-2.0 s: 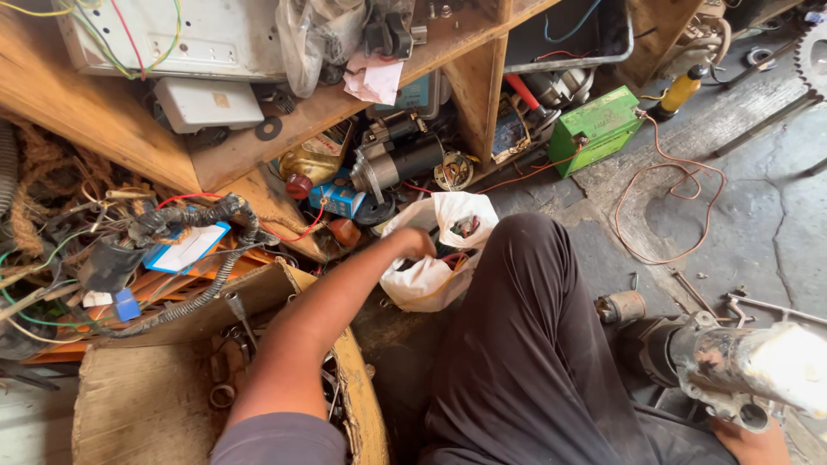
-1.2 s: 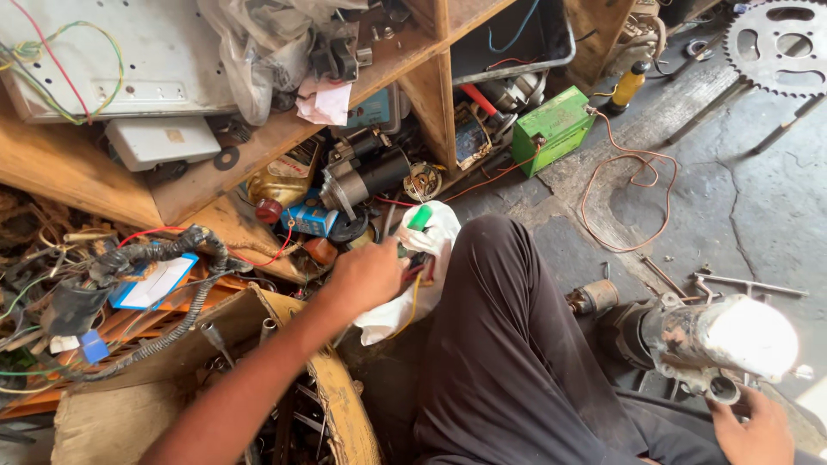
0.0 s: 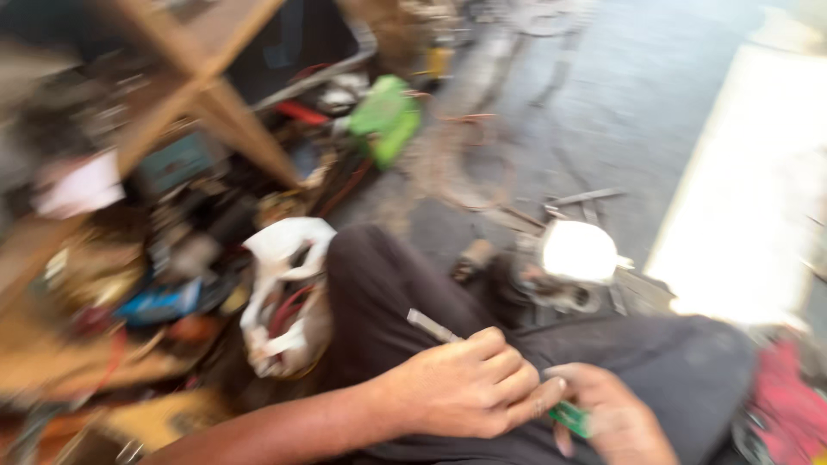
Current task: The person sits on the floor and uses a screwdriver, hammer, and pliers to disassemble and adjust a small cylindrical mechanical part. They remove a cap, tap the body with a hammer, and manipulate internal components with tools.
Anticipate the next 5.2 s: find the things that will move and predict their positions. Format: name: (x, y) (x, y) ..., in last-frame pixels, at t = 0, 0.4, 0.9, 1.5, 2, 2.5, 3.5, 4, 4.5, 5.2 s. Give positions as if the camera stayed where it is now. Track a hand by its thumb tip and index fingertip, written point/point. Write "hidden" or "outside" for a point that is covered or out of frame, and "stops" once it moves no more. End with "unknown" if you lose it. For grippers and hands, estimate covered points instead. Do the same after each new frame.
metal starter motor: (566, 266) (566, 266) (566, 266) (566, 266) (567, 267) (565, 263) (565, 266) (565, 263) (526, 240) (556, 261)
green-handled screwdriver: (536, 398) (692, 440) (604, 398) (649, 383) (629, 359) (616, 357) (642, 339) (675, 344) (631, 248) (663, 240)
left hand: (527, 398)/(563, 372) (479, 220)/(489, 267) (516, 248)/(537, 309) (518, 219)/(536, 211) (562, 211)/(575, 229) (553, 204)/(568, 224) (570, 299)/(570, 235) (569, 297)/(567, 234) (550, 263)/(527, 218) (568, 295)/(570, 231)
right hand: (595, 407)/(573, 378) (651, 452)/(653, 422) (586, 422)/(575, 395) (632, 412)/(641, 379) (618, 382)/(622, 350) (604, 372)/(611, 355) (641, 357)/(646, 339) (668, 364)/(676, 345) (620, 276)/(628, 267) (555, 275)/(560, 265)

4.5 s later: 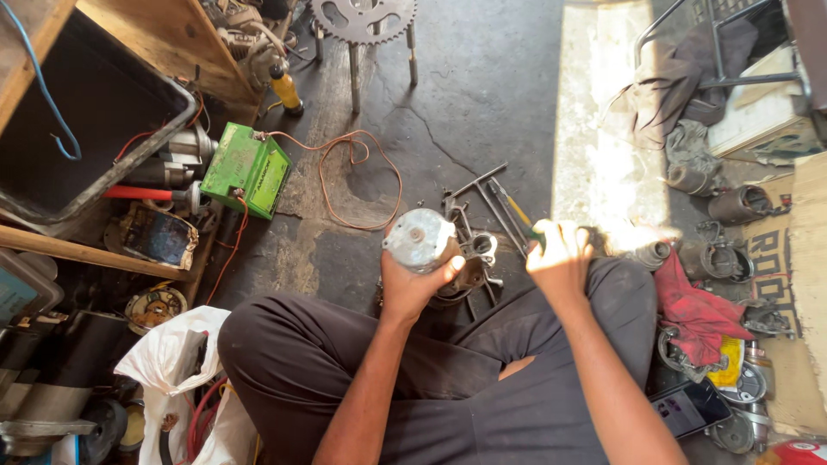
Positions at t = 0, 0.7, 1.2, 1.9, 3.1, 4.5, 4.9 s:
metal starter motor: (429, 251) (468, 255) (451, 249) (447, 259) (426, 261) (437, 256) (429, 259)
green-handled screwdriver: (526, 222) (546, 207) stops
large steel pliers: hidden hidden (516, 306) (521, 312) (505, 298) (503, 312) (497, 303)
left hand: (461, 260)/(427, 223) (487, 285)/(468, 225) (491, 263)/(447, 221) (487, 275)/(442, 226) (447, 282)/(423, 225) (431, 278)/(441, 218) (421, 285)/(428, 218)
right hand: (530, 243)/(533, 232) (475, 261)/(477, 249) (529, 338)/(510, 336) (510, 351)/(499, 345) (494, 342)/(489, 352) (510, 360)/(503, 354) (513, 365)/(500, 368)

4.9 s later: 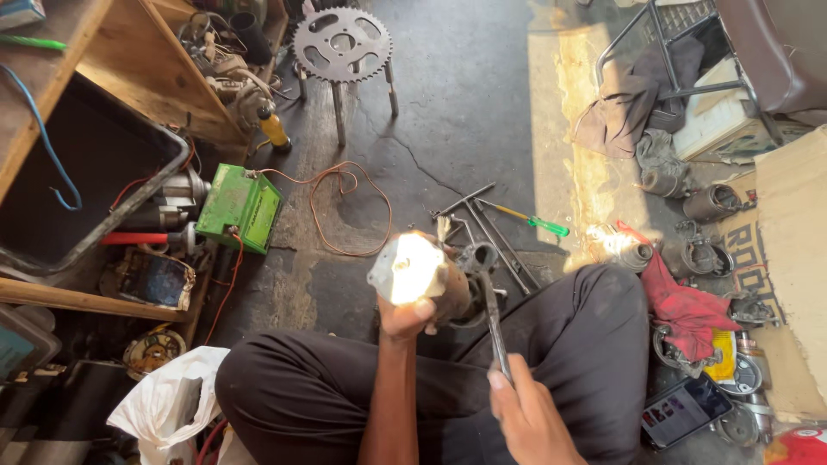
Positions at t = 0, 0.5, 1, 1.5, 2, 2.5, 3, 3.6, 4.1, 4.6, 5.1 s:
metal starter motor: (424, 278) (419, 277) (421, 280) (407, 279) (409, 306) (420, 331) (438, 310) (439, 332) (434, 355) (442, 341) (452, 328)
large steel pliers: (494, 316) (518, 340) (628, 387) (499, 332) (508, 384) (572, 381) (530, 413) (527, 432) (524, 435) (520, 439) (549, 450)
left hand: (418, 304)/(420, 239) (406, 298)/(416, 240) (397, 296)/(417, 240) (376, 293)/(398, 235) (342, 337)/(405, 260) (345, 356)/(423, 296) (356, 320)/(425, 275) (365, 327)/(450, 282) (364, 363)/(460, 307) (375, 341)/(460, 279) (383, 322)/(467, 275)
right hand: (515, 376)/(503, 381) (519, 395)/(506, 393) (544, 403)/(536, 395) (528, 388)/(512, 386) (526, 431)/(518, 435) (607, 453)/(599, 419) (565, 417)/(558, 380) (566, 413)/(551, 411) (571, 417)/(572, 399) (568, 409)/(555, 409) (580, 422)/(572, 431)

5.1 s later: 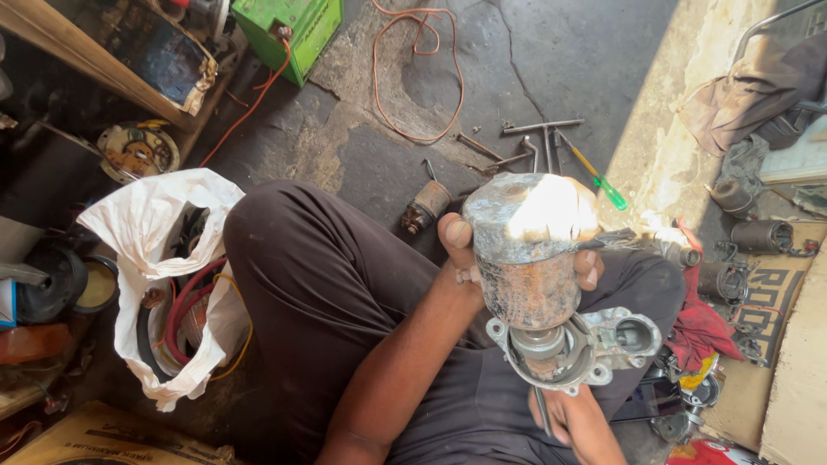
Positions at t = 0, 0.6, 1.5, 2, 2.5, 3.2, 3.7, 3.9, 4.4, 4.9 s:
metal starter motor: (532, 271) (546, 285) (532, 273) (532, 291) (509, 204) (518, 210) (510, 207) (509, 207) (500, 204) (512, 207)
large steel pliers: (543, 407) (531, 341) (531, 341) (531, 341) (531, 341) (531, 341) (545, 319) (662, 332) (745, 336) (748, 340)
left hand: (450, 231)/(577, 220) (488, 257)/(602, 241) (476, 209)/(557, 189) (533, 351)/(571, 243) (581, 228)/(568, 150) (529, 252)/(525, 172) (484, 178)/(514, 166) (480, 149)/(518, 168) (487, 134)/(513, 169) (529, 244)/(528, 174)
right hand: (546, 378)/(530, 381) (551, 397)/(571, 312) (524, 378)/(559, 309) (535, 356)/(548, 298) (484, 279)/(508, 226) (476, 282)/(495, 266) (497, 312)/(500, 307) (596, 343)/(592, 335) (576, 295)/(562, 308) (592, 319)/(562, 330)

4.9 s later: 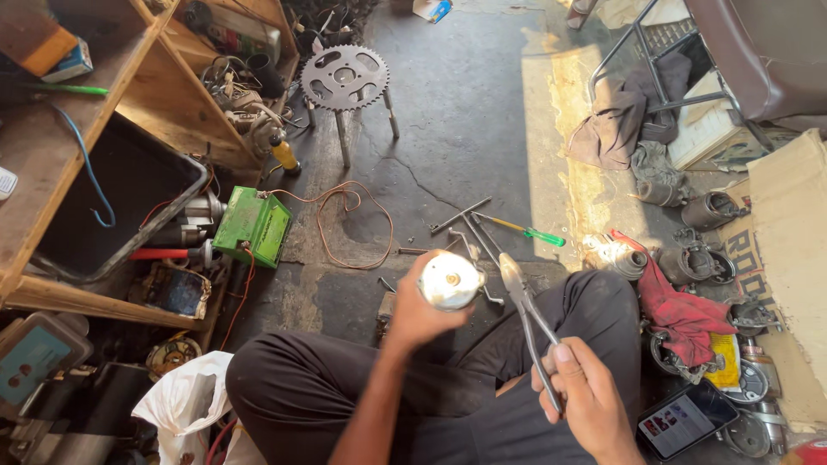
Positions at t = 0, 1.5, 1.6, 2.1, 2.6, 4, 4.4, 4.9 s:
metal starter motor: (448, 285) (459, 300) stops
large steel pliers: (527, 314) (613, 327) (505, 322) (517, 309) (602, 322) (497, 317) (520, 303) (583, 317)
left hand: (473, 308)/(450, 256) (476, 332)/(464, 267) (476, 330)/(464, 266) (471, 331)/(462, 267) (473, 333)/(464, 265) (478, 336)/(464, 266) (465, 353)/(457, 267) (462, 349)/(453, 270)
right hand: (565, 350)/(550, 372) (548, 366)/(554, 373) (541, 364)/(547, 369) (558, 365)/(568, 378) (584, 373)/(584, 377) (551, 370)/(541, 396) (592, 363)/(571, 390) (606, 392)/(586, 398)

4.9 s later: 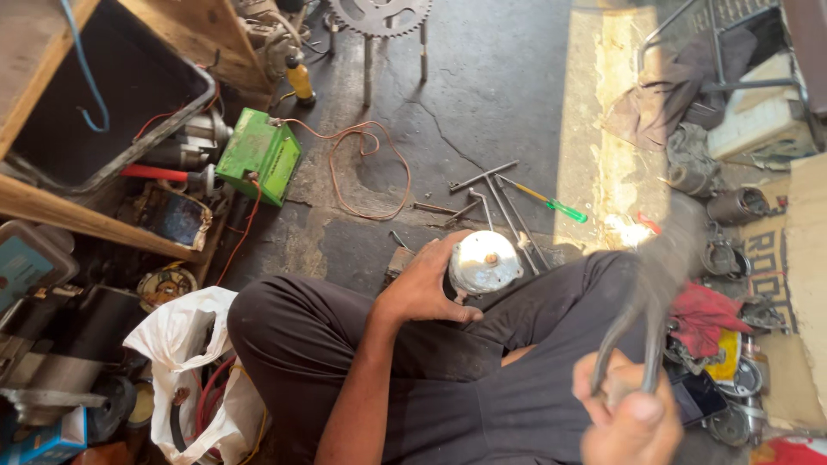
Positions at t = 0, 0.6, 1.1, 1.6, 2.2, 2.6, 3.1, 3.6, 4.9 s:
large steel pliers: (649, 304) (591, 201) (537, 219) stops
small cylindrical solenoid: (399, 264) (394, 266) (390, 268) (378, 252) (548, 335) (589, 348) (573, 325) (563, 315) (513, 278)
left hand: (471, 315)/(472, 233) (442, 312)/(456, 236) (404, 294)/(389, 242) (402, 264)/(362, 241) (493, 337)/(491, 324) (498, 285)/(471, 241) (489, 285)/(497, 231) (488, 284)/(495, 231) (492, 294)/(507, 235)
right hand: (632, 378)/(606, 381) (578, 223)/(583, 229) (563, 237)/(566, 233) (540, 291)/(547, 279) (539, 366)/(541, 313) (626, 340)/(552, 341) (540, 343)/(568, 301) (530, 331)/(559, 292) (488, 292)/(507, 257)

